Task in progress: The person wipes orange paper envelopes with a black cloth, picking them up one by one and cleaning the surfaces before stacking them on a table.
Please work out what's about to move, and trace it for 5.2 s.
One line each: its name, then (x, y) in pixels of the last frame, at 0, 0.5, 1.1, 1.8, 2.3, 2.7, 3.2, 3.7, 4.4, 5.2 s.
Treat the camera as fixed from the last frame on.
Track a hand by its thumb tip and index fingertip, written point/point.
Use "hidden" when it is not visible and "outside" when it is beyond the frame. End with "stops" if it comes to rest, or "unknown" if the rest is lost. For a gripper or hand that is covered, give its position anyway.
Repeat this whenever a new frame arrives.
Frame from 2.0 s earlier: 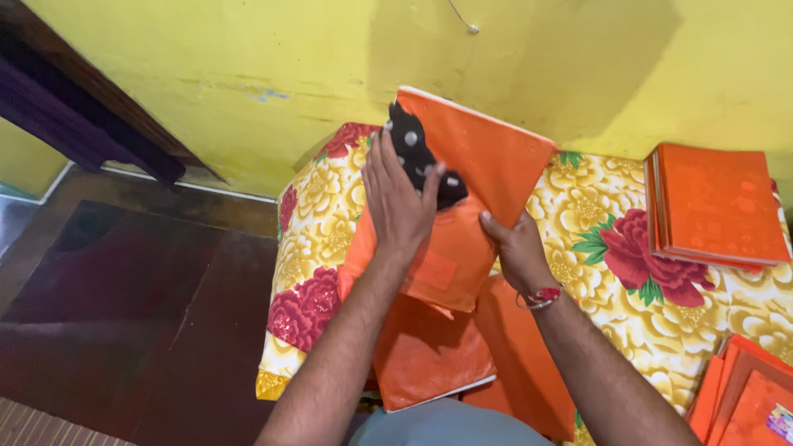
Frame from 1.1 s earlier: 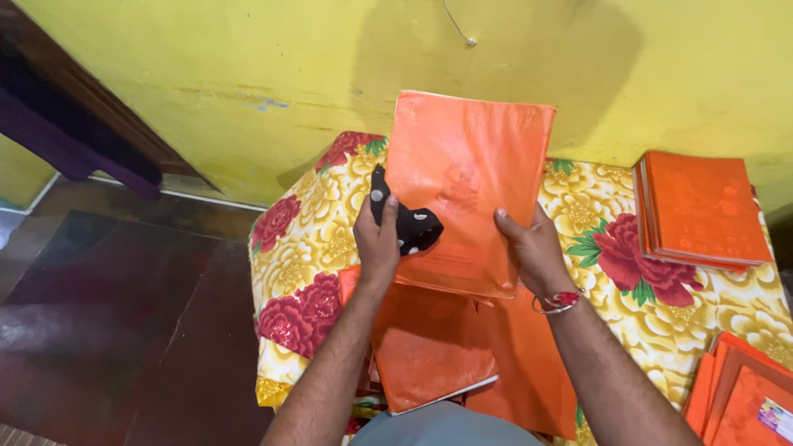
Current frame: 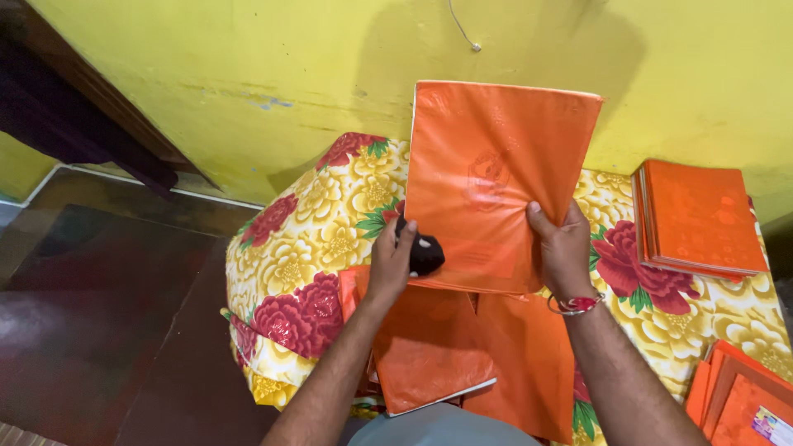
black polka-dot cloth: (420, 249) (400, 164) (403, 176) (409, 194) (474, 126) (426, 128) (478, 136) (411, 122) (475, 189) (466, 187)
orange envelope with printed emblem: (491, 186) (462, 202) (485, 184) (485, 173) (432, 208) (447, 220) (434, 230) (461, 206) (468, 196) (452, 209)
left hand: (413, 221)/(418, 223) (383, 135)/(392, 140) (442, 180)/(464, 184) (397, 191)/(402, 152) (520, 178)/(514, 113) (451, 129)/(440, 99) (520, 124)/(497, 108) (436, 113)/(427, 79) (481, 183)/(445, 122) (428, 191)/(435, 179)
right hand: (531, 206)/(533, 190) (505, 225)/(504, 208) (529, 201)/(531, 178) (520, 197)/(525, 175) (484, 222)/(482, 204) (492, 227)/(490, 209) (483, 231)/(481, 216) (504, 214)/(503, 196) (508, 211)/(508, 194) (449, 215)/(465, 166)

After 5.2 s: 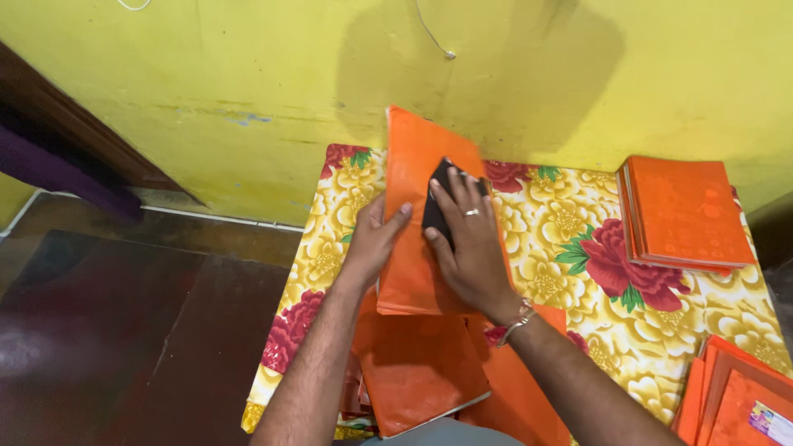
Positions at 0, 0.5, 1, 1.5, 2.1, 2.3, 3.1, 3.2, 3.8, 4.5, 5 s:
black polka-dot cloth: (446, 198) (510, 217) (524, 153) (474, 115) (530, 210) (516, 199) (455, 150) (429, 176) (483, 158) (460, 217) (490, 207)
orange envelope with printed emblem: (436, 221) (438, 216) (447, 215) (438, 213) (437, 211) (442, 210) (407, 185) (407, 182) (390, 155) (385, 141) (399, 150)
left hand: (410, 204)/(417, 191) (402, 212)/(406, 191) (416, 218)/(412, 198) (400, 213)/(397, 200) (392, 211)/(390, 193) (395, 205)/(391, 190) (371, 189)/(364, 176) (373, 186)/(367, 175) (359, 172)/(350, 162) (356, 166)/(340, 152) (367, 177)/(348, 165)
right hand: (432, 228)/(444, 178) (501, 197)/(509, 179) (507, 168)/(532, 139) (471, 117)/(486, 77) (488, 185)/(458, 184) (479, 152)/(446, 153) (456, 178)/(461, 135) (432, 208)/(424, 171) (480, 183)/(493, 149) (458, 214)/(460, 198) (484, 206)/(487, 194)

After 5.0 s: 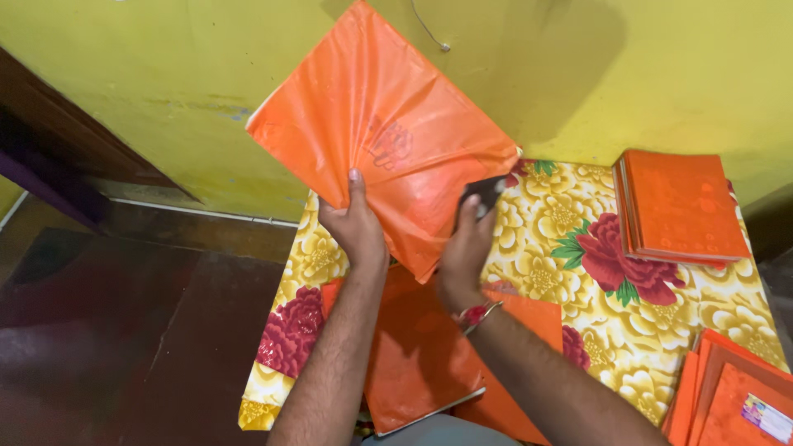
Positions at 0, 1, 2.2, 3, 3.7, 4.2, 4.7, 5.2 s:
black polka-dot cloth: (481, 201) (451, 174) (484, 136) (573, 235) (687, 275) (745, 277) (761, 252) (761, 241)
orange envelope with printed emblem: (387, 144) (405, 160) (468, 243) (517, 254) (625, 270) (699, 276) (724, 252) (713, 240)
left hand: (354, 172)/(335, 160) (377, 184)/(370, 172) (430, 235)/(423, 217) (454, 264)/(444, 235) (546, 283)/(541, 249) (621, 291)/(604, 257) (663, 276)/(649, 241) (659, 267)/(642, 236)
right hand: (475, 200)/(478, 187) (448, 201)/(443, 165) (475, 163)/(482, 107) (573, 230)/(574, 220) (693, 266)/(693, 262) (747, 274)/(748, 273) (762, 252)/(772, 252) (763, 248)/(771, 232)

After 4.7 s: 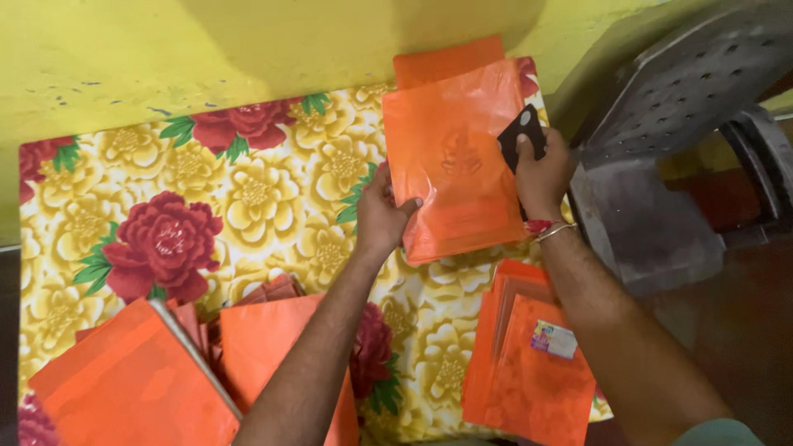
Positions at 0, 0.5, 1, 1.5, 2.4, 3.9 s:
black polka-dot cloth: (522, 139) (526, 123) (518, 180) (518, 165) (522, 118) (172, 152)
orange envelope with printed emblem: (458, 159) (460, 146) (459, 137) (456, 123) (452, 113) (448, 131)
left hand: (422, 200)/(402, 163) (432, 185)/(409, 153) (433, 222)/(420, 178) (438, 205)/(421, 160) (423, 130)/(395, 108) (121, 242)/(31, 197)
right hand: (521, 139)/(532, 135) (530, 131)/(533, 110) (501, 208)/(511, 161) (506, 191)/(508, 142) (506, 111)/(524, 93) (178, 158)/(165, 128)

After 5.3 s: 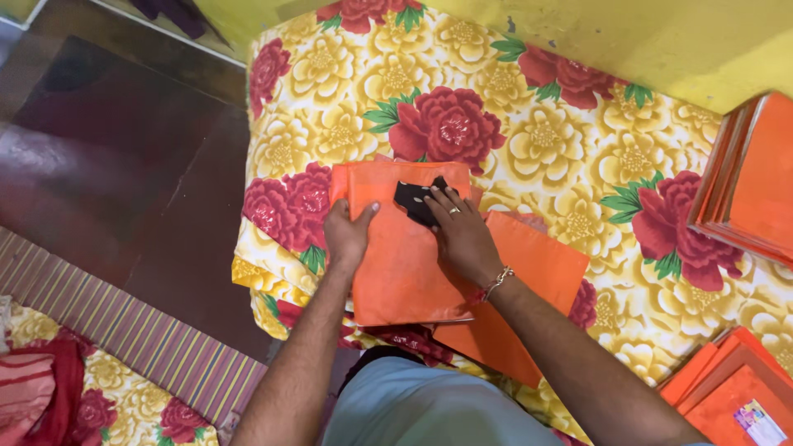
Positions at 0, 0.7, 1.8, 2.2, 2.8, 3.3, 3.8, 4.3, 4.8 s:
black polka-dot cloth: (421, 202) (433, 205) (339, 254) (454, 190) (465, 176) (373, 165) (407, 147) (461, 165) (377, 154)
orange envelope with white edge: (409, 243) (423, 196) (432, 200) (431, 201) (426, 208) (423, 215) (426, 207) (429, 206) (435, 215)
left hand: (376, 204)/(358, 214) (389, 164)/(380, 155) (394, 183)/(387, 173) (396, 184)/(386, 175) (389, 192)/(378, 178) (391, 206)/(373, 174) (397, 192)/(371, 169) (401, 195)/(380, 172) (405, 207)/(389, 170)
right hand: (436, 231)/(428, 199) (442, 236)/(441, 204) (361, 269)/(347, 250) (447, 208)/(458, 190) (465, 192)/(472, 175) (391, 203)/(377, 173) (406, 175)/(417, 151) (464, 176)/(476, 167) (379, 174)/(378, 145)

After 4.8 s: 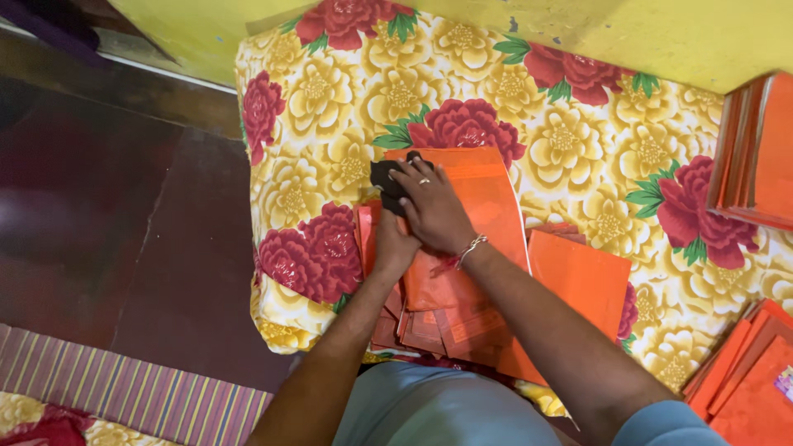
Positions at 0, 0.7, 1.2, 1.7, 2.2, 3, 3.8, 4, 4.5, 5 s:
black polka-dot cloth: (396, 180) (424, 196) (476, 195) (456, 205) (404, 240) (401, 265) (510, 235) (511, 223) (446, 238) (487, 214)
orange envelope with white edge: (456, 229) (461, 225) (463, 222) (457, 218) (456, 220) (456, 219) (447, 220) (450, 211) (438, 216) (435, 214)
left hand: (428, 227)/(402, 190) (439, 221)/(406, 193) (437, 219)/(408, 194) (415, 191)/(407, 177) (418, 194)/(409, 187) (422, 197)/(412, 183) (426, 193)/(410, 176) (426, 192)/(410, 177) (408, 204)/(392, 196) (410, 206)/(395, 198)
right hand: (402, 201)/(397, 169) (430, 218)/(425, 185) (472, 217)/(481, 188) (460, 233)/(460, 198) (412, 271)/(403, 232) (407, 301)/(390, 267) (509, 225)/(510, 216) (508, 218)/(508, 206) (451, 269)/(439, 243) (483, 243)/(482, 209)

